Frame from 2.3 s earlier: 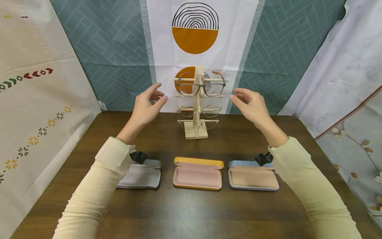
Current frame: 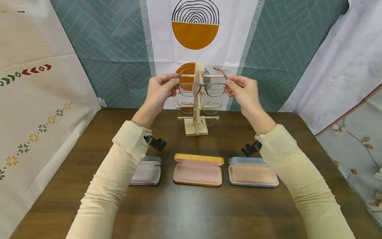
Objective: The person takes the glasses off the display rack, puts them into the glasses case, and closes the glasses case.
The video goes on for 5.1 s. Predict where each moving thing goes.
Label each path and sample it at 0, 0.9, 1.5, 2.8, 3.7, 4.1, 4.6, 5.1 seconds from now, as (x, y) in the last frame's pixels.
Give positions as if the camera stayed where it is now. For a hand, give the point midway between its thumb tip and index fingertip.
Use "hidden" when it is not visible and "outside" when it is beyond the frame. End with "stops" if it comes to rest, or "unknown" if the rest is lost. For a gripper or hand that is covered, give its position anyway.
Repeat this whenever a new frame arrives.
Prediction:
gray-framed glasses with orange temples: (202, 87) (202, 92) (203, 101) (205, 138) (204, 151) (205, 153) (205, 156) (206, 159)
left hand: (177, 78) (175, 81) (174, 88) (174, 127) (176, 139) (178, 142) (181, 147) (184, 152)
right hand: (225, 79) (226, 83) (229, 91) (231, 125) (230, 140) (231, 141) (232, 144) (232, 146)

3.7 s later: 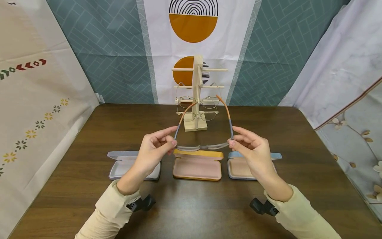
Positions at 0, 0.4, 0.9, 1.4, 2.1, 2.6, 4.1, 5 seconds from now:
gray-framed glasses with orange temples: (203, 147) (203, 149) (204, 152) (204, 155) (205, 157) (204, 158) (202, 161) (201, 158)
left hand: (175, 135) (176, 138) (180, 142) (182, 147) (183, 155) (183, 156) (181, 158) (181, 154)
right hand: (229, 135) (230, 136) (231, 139) (231, 141) (231, 144) (230, 147) (224, 152) (221, 152)

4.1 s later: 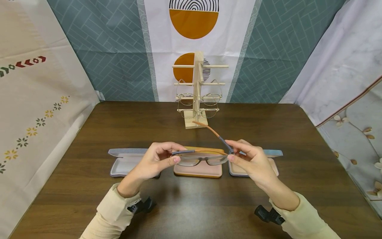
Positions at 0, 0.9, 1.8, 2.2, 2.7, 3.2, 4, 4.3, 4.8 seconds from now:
gray-framed glasses with orange temples: (202, 159) (202, 156) (201, 152) (199, 152) (194, 151) (182, 152) (169, 154) (165, 156) (158, 159)
left hand: (182, 155) (182, 152) (178, 146) (174, 147) (168, 148) (158, 148) (144, 152) (140, 155) (134, 158)
right hand: (225, 150) (221, 150) (219, 148) (218, 147) (213, 148) (203, 151) (190, 155) (185, 156) (177, 159)

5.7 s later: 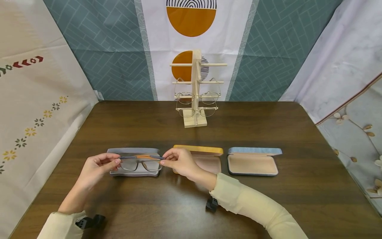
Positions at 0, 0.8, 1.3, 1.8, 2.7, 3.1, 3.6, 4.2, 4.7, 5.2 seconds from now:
left hand: (117, 160) (115, 162) (115, 162) (116, 163) (105, 152) (111, 149) (112, 151) (111, 153) (113, 156) (112, 158)
right hand: (159, 161) (153, 162) (154, 164) (154, 166) (157, 154) (154, 149) (153, 151) (152, 153) (152, 155) (151, 158)

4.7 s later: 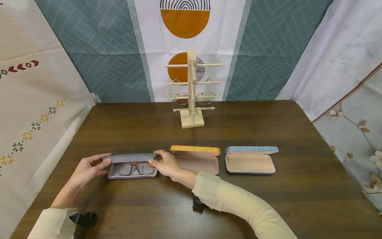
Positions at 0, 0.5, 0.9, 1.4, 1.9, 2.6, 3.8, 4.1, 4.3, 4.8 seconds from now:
gray glasses case: (133, 166) (132, 166) (132, 166) (132, 166) (133, 168) (134, 168) (131, 174) stops
left hand: (110, 158) (109, 160) (110, 162) (110, 164) (112, 167) (110, 164) (116, 150) (121, 147) (124, 144) (133, 139)
right hand: (149, 156) (149, 159) (149, 159) (149, 163) (149, 166) (149, 164) (158, 153) (163, 148) (168, 145) (179, 137)

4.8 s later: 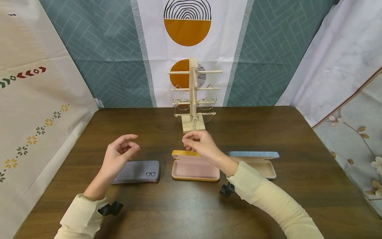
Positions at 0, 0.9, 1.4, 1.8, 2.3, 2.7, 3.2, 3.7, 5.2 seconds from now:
thin wire-framed glasses: (195, 104) (195, 104) (195, 104) (195, 104) (195, 104) (195, 104) (194, 103) (195, 104) (196, 113)
left hand: (136, 142) (148, 124) (153, 113) (160, 107) (165, 96) (171, 94) (172, 93) (172, 93) (170, 102)
right hand: (181, 141) (198, 124) (208, 114) (214, 104) (215, 96) (213, 95) (213, 94) (214, 94) (218, 102)

